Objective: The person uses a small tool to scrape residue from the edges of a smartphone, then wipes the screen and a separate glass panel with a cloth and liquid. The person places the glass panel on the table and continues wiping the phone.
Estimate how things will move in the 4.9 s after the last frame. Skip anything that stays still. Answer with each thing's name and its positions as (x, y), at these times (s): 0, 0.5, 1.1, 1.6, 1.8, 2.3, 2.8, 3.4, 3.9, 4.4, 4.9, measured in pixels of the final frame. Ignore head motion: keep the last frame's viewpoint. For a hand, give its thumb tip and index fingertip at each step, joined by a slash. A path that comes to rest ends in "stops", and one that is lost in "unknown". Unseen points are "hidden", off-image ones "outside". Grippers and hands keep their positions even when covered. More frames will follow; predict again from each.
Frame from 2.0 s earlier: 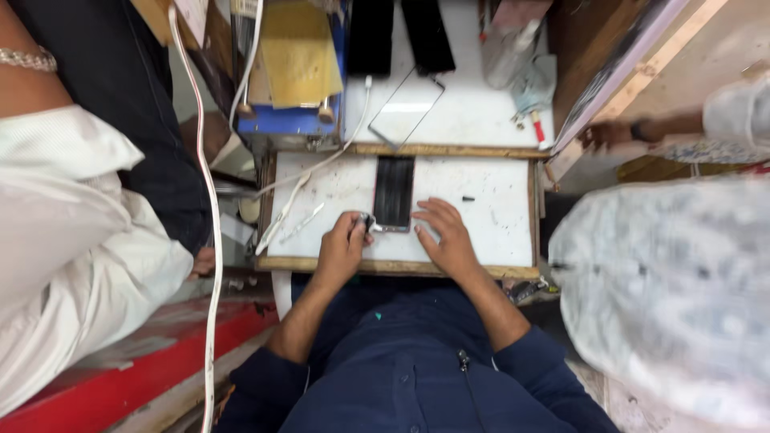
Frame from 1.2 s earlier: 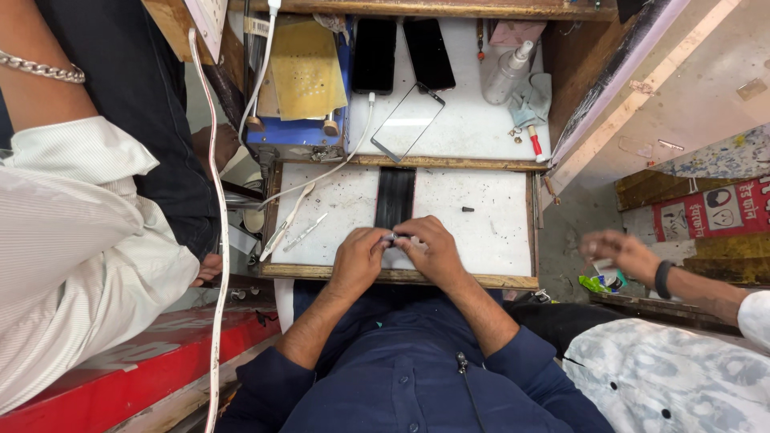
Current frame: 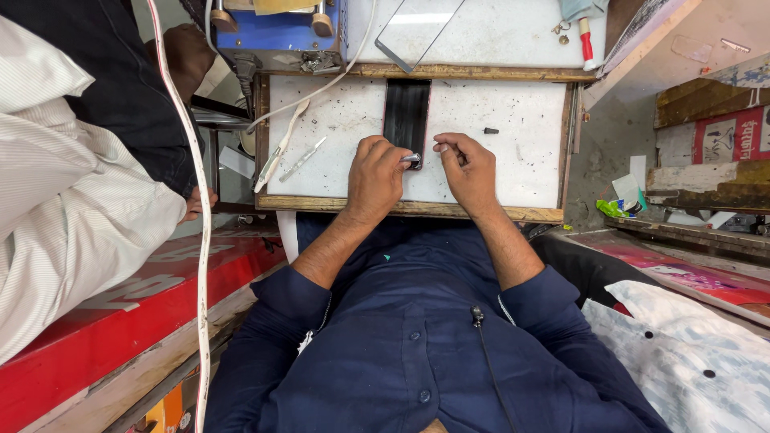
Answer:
red-edged smartphone: (405, 123) (405, 123) (405, 123) (405, 123) (405, 123) (405, 123) (405, 123) (405, 123) (405, 123) (409, 105) (414, 110)
small glue tube with white nozzle: (409, 159) (405, 157) (405, 155) (395, 153) (395, 151) (387, 149) (379, 148) (374, 149) (390, 147) (347, 141) (389, 148)
left hand: (407, 163)/(407, 153) (402, 161)/(404, 150) (400, 158)/(401, 149) (390, 156)/(391, 148) (391, 155)/(391, 146) (386, 152)/(385, 144) (375, 153)/(374, 144) (371, 153)/(370, 145) (390, 151)/(388, 141) (349, 143)/(353, 140) (389, 152)/(387, 141)
right hand: (443, 147)/(438, 137) (442, 143)/(437, 135) (444, 142)/(438, 134) (447, 141)/(440, 133) (446, 140)/(441, 132) (451, 138)/(444, 131) (452, 137)/(446, 130) (454, 137)/(447, 130) (452, 135)/(447, 128) (379, 164)/(384, 112) (452, 166)/(460, 131)

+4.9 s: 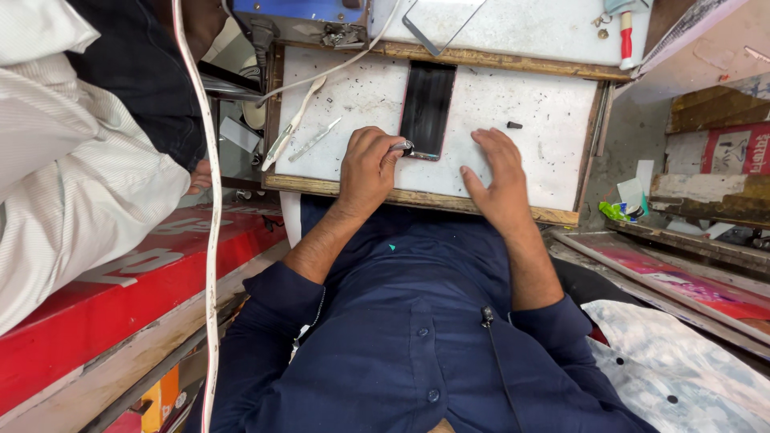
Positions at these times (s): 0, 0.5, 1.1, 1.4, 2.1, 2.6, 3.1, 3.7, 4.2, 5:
red-edged smartphone: (427, 109) (427, 109) (427, 109) (427, 109) (437, 110) (442, 132) stops
small glue tube with white nozzle: (402, 147) (416, 146) (428, 147) (432, 147) (388, 142) (356, 136) (384, 126) (388, 126) (390, 110) (397, 88)
left hand: (401, 151)/(400, 139) (414, 151)/(413, 141) (426, 151)/(427, 142) (429, 152)/(431, 141) (389, 141)/(397, 140) (360, 139)/(363, 137) (382, 131)/(380, 123) (387, 128)/(384, 121) (388, 115)/(386, 109) (394, 92)/(393, 87)
right hand: (464, 170)/(475, 135) (481, 177)/(492, 150) (483, 167)/(496, 150) (492, 157)/(498, 150) (422, 158)/(450, 97) (480, 174)/(470, 113) (562, 141)/(554, 145) (569, 135)/(557, 140) (565, 131)/(556, 135) (561, 132)/(555, 137)

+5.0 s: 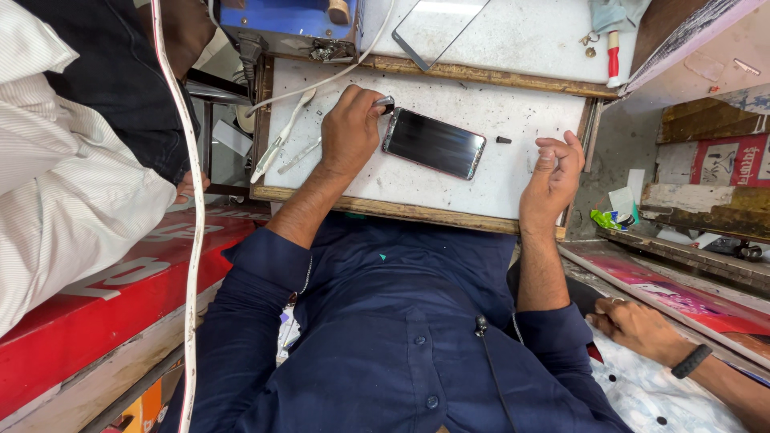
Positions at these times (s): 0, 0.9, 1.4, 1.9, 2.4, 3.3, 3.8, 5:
small glue tube with white nozzle: (384, 102) (387, 99) (385, 106) (376, 132) (373, 141) (461, 130) (479, 132) (475, 149)
left hand: (381, 106)/(379, 101) (384, 103)/(383, 98) (381, 111)/(380, 102) (372, 136)/(373, 128) (371, 143)/(370, 135) (459, 137)/(457, 125) (474, 139)/(475, 127) (469, 151)/(469, 144)
right hand: (547, 150)/(541, 154) (531, 148)/(536, 151) (532, 148)/(535, 151) (534, 150)/(537, 152) (539, 149)/(537, 149) (511, 155)/(508, 147) (514, 154)/(512, 147) (512, 159)/(518, 141)

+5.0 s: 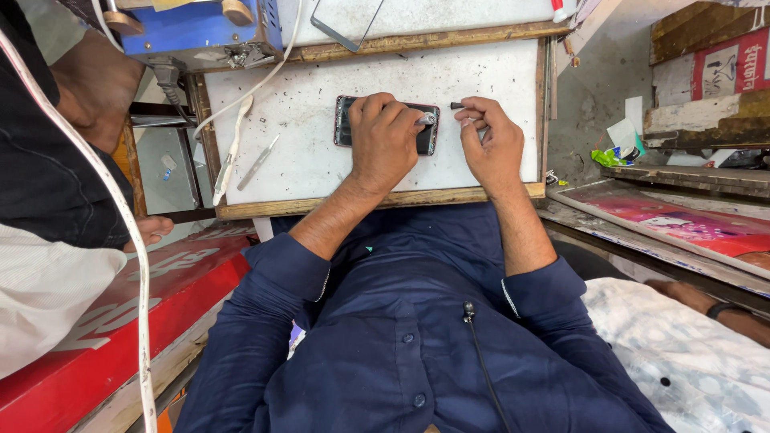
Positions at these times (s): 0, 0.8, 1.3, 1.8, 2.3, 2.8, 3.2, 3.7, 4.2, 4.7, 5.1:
small glue tube with white nozzle: (425, 120) (421, 137) (420, 147) (415, 172) (400, 100) (414, 100) (416, 101) (417, 103) (415, 103) (406, 103) (392, 102)
left hand: (419, 124)/(417, 117) (414, 139)/(415, 132) (415, 149)/(414, 143) (402, 182)/(413, 169) (401, 108)/(398, 101) (415, 107)/(411, 100) (415, 109)/(411, 102) (417, 110)/(411, 104) (415, 111)/(409, 103) (405, 111)/(400, 103) (394, 110)/(389, 104)
right hand: (468, 122)/(468, 102) (467, 120)/(466, 104) (468, 118)/(466, 104) (467, 115)/(464, 104) (465, 119)/(461, 109) (468, 118)/(462, 107) (469, 118)/(463, 109) (468, 118)/(463, 109) (468, 117)/(463, 110) (435, 146)/(451, 101) (420, 164)/(437, 99)

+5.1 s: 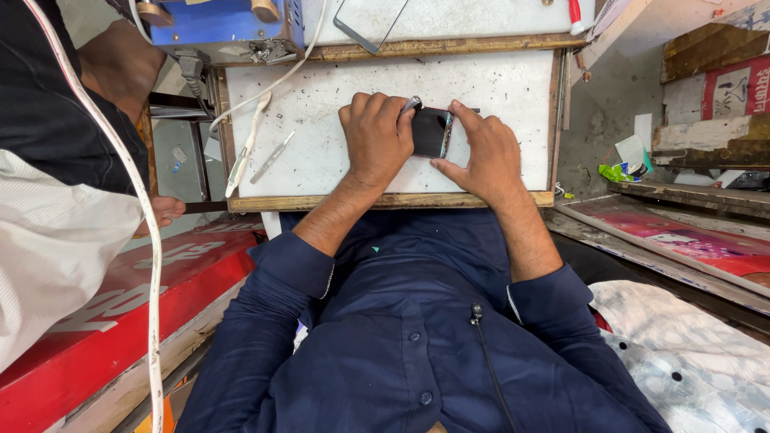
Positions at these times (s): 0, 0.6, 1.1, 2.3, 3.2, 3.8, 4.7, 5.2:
small glue tube with white nozzle: (410, 105) (394, 103) (365, 98) (329, 102) (338, 94) (336, 99) (420, 153) (427, 148)
left hand: (412, 113)/(407, 106) (395, 110)/(390, 105) (367, 106)/(361, 102) (334, 109)/(325, 103) (341, 102)/(333, 97) (338, 107)/(330, 103) (419, 158)/(418, 148) (426, 152)/(424, 147)
right hand: (433, 168)/(454, 104) (433, 167)/(454, 105) (437, 167)/(455, 104) (447, 154)/(474, 97) (462, 137)/(480, 94) (463, 135)/(477, 96) (473, 130)/(477, 99) (465, 142)/(470, 101)

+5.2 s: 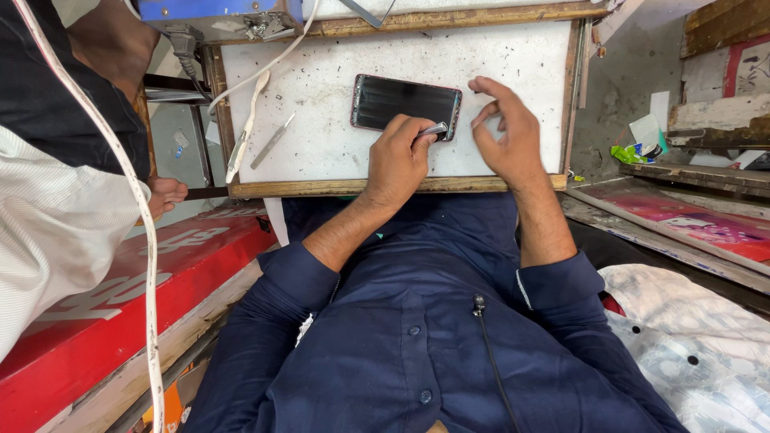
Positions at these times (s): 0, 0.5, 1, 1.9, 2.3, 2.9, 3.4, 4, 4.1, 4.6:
red-edged smartphone: (405, 107) (405, 108) (406, 108) (408, 107) (408, 109) (404, 107) (404, 108) (369, 116) stops
small glue tube with white nozzle: (434, 129) (428, 127) (418, 126) (373, 119) (353, 116) (347, 113) (268, 127) (346, 123) (333, 131) (343, 147)
small black cap: (482, 88) (482, 88) (482, 88) (482, 88) (482, 88) (482, 88) (482, 88) (482, 88) (482, 88) (462, 103)
left hand: (433, 133)/(431, 128) (427, 131)/(424, 127) (416, 131)/(414, 126) (372, 123)/(368, 118) (353, 122)/(347, 116) (336, 118)/(328, 108) (264, 130)/(255, 112) (343, 127)/(332, 102) (330, 141)/(320, 112) (341, 155)/(346, 138)
right hand: (474, 122)/(480, 78) (449, 149)/(460, 84) (450, 147)/(461, 84) (451, 145)/(462, 85) (451, 145)/(463, 86) (451, 145)/(461, 85) (449, 148)/(465, 84) (416, 163)/(415, 133) (436, 138)/(434, 129) (458, 109)/(464, 97)

